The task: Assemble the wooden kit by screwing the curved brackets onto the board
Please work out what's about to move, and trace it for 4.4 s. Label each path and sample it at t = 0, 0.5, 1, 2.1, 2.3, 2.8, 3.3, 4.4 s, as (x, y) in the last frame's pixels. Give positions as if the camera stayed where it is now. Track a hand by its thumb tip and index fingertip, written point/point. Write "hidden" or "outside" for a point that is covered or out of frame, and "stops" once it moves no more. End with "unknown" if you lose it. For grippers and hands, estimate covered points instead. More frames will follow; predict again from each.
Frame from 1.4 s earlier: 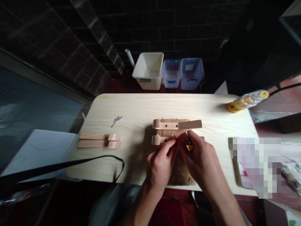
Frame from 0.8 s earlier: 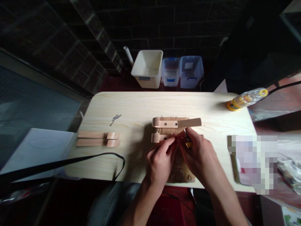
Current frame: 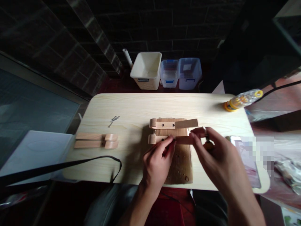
wooden board with curved brackets: (175, 151) (176, 150) (177, 150) (171, 152) (171, 153) (170, 151) (167, 151) (166, 149)
yellow and black screwdriver: (208, 143) (218, 139) (218, 139) (224, 138) (213, 145) (218, 144) (203, 140) (203, 143)
left hand: (173, 145)/(174, 138) (175, 144)/(174, 137) (175, 144)/(178, 138) (173, 146)/(176, 144) (172, 147)/(178, 144) (170, 149)/(176, 146) stops
right hand: (188, 139)/(189, 142) (201, 133)/(203, 138) (201, 132)/(201, 138) (212, 125)/(206, 128) (204, 124)/(195, 128) (204, 134)/(200, 139) (185, 143)/(188, 136) (188, 143)/(192, 147)

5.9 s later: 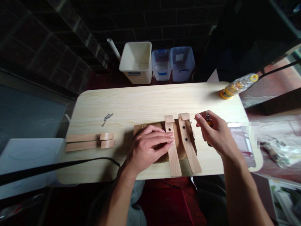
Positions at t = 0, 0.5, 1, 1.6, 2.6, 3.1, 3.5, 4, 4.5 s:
yellow and black screwdriver: (209, 124) (211, 131) (215, 116) (195, 137) (194, 141) (190, 141) (181, 145) (179, 147) (179, 149)
right hand: (197, 115)/(198, 125) (211, 111)/(200, 116) (212, 123)/(202, 107) (197, 147)/(189, 132) (196, 150)/(189, 140) (191, 151)/(182, 137) (181, 155)/(168, 136) (181, 155)/(166, 137) (180, 156)/(166, 141)

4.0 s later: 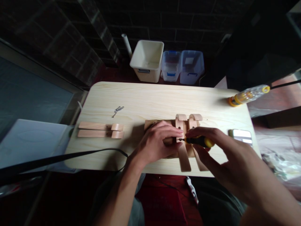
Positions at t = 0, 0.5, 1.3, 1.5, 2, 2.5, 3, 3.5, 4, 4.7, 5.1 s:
yellow and black screwdriver: (199, 141) (198, 143) (195, 142) (195, 142) (200, 143) (194, 142) (194, 144) (197, 146) (196, 143) (191, 144) (191, 142)
right hand: (200, 149)/(187, 132) (198, 150)/(186, 135) (199, 159)/(185, 130) (205, 158)/(187, 132) (211, 156)/(194, 135) (201, 154)/(185, 134) (202, 156)/(184, 144) (199, 159)/(184, 143) (202, 153)/(189, 136) (203, 157)/(187, 139) (201, 155)/(189, 142)

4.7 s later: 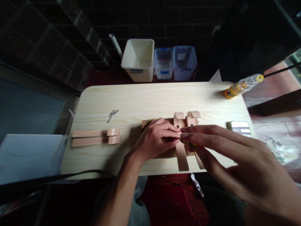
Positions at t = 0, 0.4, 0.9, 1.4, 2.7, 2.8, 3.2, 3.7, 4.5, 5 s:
right hand: (203, 156)/(184, 140) (201, 154)/(186, 142) (202, 162)/(183, 146) (198, 163)/(184, 150) (199, 163)/(182, 148) (201, 161)/(185, 147) (202, 157)/(187, 149) (199, 163)/(187, 148) (198, 165)/(186, 153) (194, 163)/(185, 149)

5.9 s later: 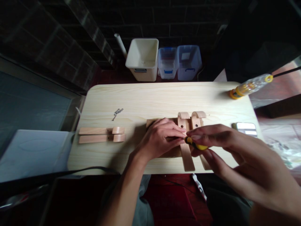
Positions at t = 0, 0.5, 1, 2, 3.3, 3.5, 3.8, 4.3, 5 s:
yellow and black screwdriver: (197, 144) (196, 142) (196, 141) (195, 140) (200, 139) (203, 141) (201, 144) stops
right hand: (206, 163)/(193, 146) (202, 161)/(193, 145) (206, 159)/(190, 146) (206, 156)/(194, 147) (204, 154)/(196, 140) (210, 156)/(199, 141) (204, 158)/(191, 144) (202, 157)/(192, 148) (208, 161)/(195, 145)

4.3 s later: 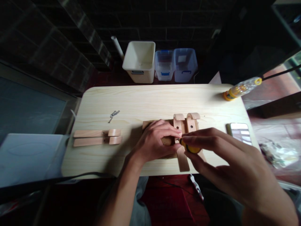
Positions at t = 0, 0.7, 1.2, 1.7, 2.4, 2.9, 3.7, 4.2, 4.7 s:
right hand: (194, 157)/(183, 148) (199, 161)/(186, 146) (193, 161)/(185, 149) (194, 162)/(182, 149) (193, 162)/(187, 152) (196, 164)/(181, 151) (193, 161)/(186, 151) stops

